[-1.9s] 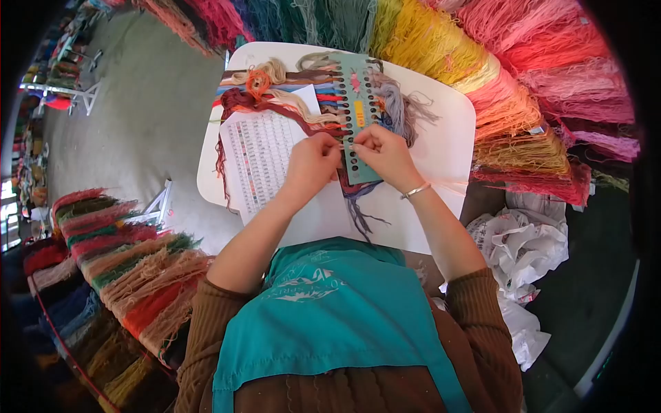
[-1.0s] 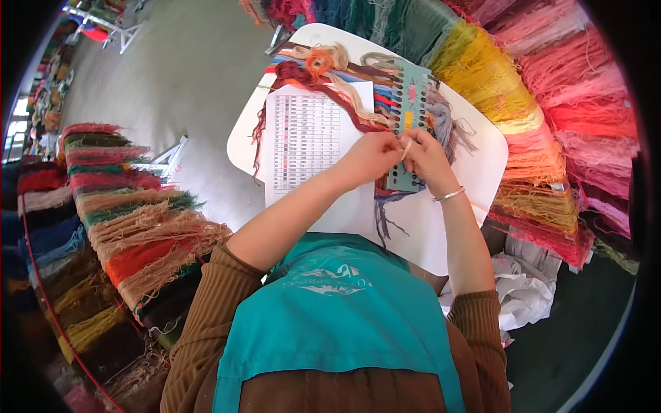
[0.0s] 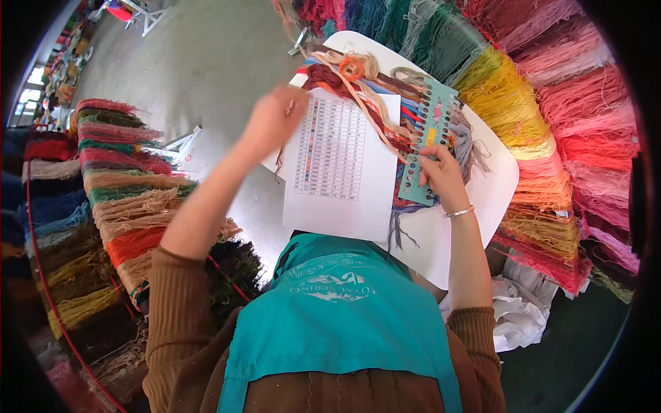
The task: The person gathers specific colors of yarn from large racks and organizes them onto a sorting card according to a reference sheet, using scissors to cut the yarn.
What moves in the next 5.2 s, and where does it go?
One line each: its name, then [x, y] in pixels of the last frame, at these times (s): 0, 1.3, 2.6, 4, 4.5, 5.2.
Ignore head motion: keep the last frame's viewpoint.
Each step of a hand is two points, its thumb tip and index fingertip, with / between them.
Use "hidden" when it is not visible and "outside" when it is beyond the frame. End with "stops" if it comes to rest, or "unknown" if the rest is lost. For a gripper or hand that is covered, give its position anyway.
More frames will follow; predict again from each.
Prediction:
teal yarn sorting card: [428, 140] [407, 158] stops
left hand: [302, 106]/[304, 97] [322, 104]/[337, 88] [319, 103]/[334, 84] outside unknown
right hand: [422, 159]/[421, 155] [480, 93]/[485, 93] unknown

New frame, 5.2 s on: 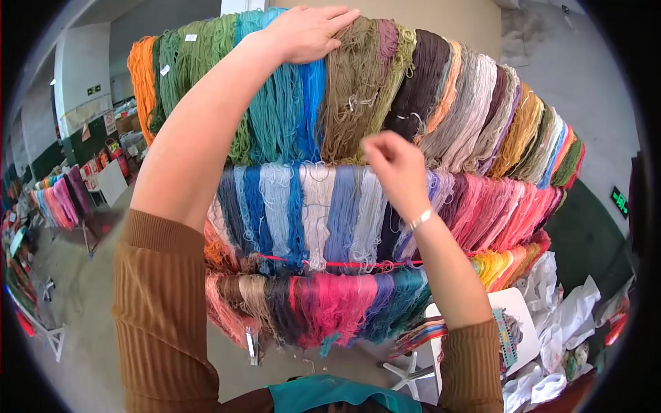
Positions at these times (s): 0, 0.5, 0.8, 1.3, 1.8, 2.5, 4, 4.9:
olive green yarn length: hidden hidden [346, 53] [357, 64] [373, 62] [369, 89] hidden outside
left hand: [344, 40]/[361, 11] [339, 37]/[354, 11] [340, 36]/[354, 11] [342, 37]/[354, 11] [343, 37]/[354, 12] [355, 34]/[374, 16] [345, 158]/[345, 154] [472, 412]/[469, 411]
right hand: [368, 148]/[368, 146] [346, 70]/[351, 75] [346, 52]/[352, 53] [376, 64]/[379, 66] [372, 64]/[374, 65] [382, 89]/[372, 94] outside [482, 411]/outside

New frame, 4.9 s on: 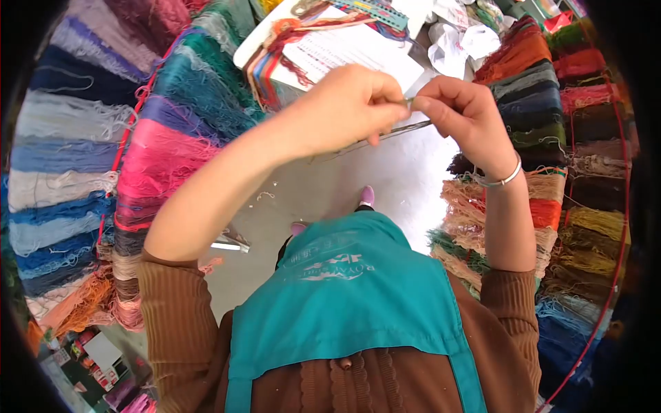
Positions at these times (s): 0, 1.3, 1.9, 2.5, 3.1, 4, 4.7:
teal yarn sorting card: [374, 11] [374, 11] [374, 11] [363, 2] [360, 15] stops
olive green yarn length: [398, 126] [462, 37] [413, 16] [383, 10] [375, 33] [366, 40] [371, 37]
left hand: [404, 116]/[398, 117] [481, 7]/[471, 5] [410, 8]/[413, 14] [393, 14]/[389, 19] [383, 37]/[375, 35] [363, 40]/[366, 43] [375, 39]/[373, 42]
right hand: [420, 104]/[419, 111] [479, 77]/[478, 62] [417, 12]/[412, 6] [392, 3]/[387, 3] [382, 30]/[380, 29] [375, 39]/[374, 34] [374, 34]/[368, 35]

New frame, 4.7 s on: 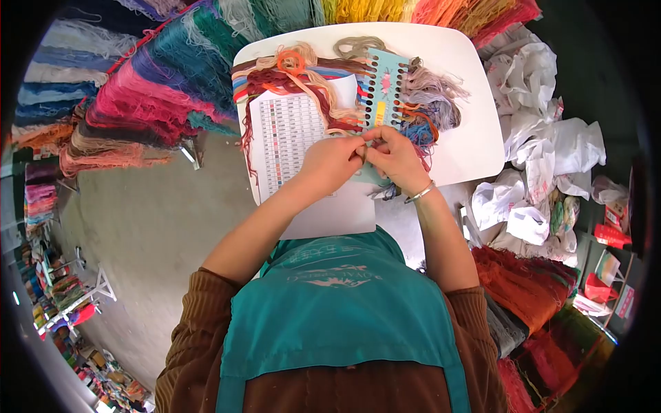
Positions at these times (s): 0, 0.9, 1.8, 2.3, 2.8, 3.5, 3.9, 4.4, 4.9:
teal yarn sorting card: [381, 112] [376, 113] [373, 97] [377, 97] stops
olive green yarn length: [365, 148] [281, 79] [302, 80] stops
left hand: [360, 154]/[355, 155] outside [271, 149]/[273, 133] [270, 146]/[272, 129] [268, 144]/[273, 126] stops
right hand: [361, 150]/[364, 142] [362, 150]/[366, 142] [336, 137]/[331, 110] [348, 115]/[347, 98] stops

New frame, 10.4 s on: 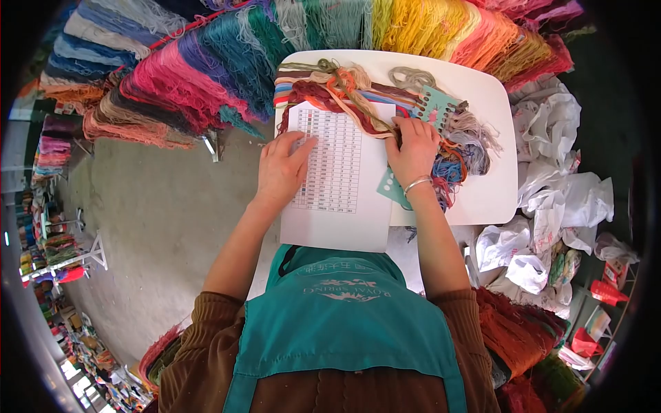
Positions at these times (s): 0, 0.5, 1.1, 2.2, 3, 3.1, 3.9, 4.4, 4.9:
right hand: [392, 135]/[397, 122] [392, 135]/[397, 122] [392, 135]/[397, 123] [393, 137]/[396, 125] [413, 156]/[410, 144] [420, 165]/[415, 150] [438, 171]/[434, 158] [436, 173]/[431, 158] [554, 68]/[547, 64]

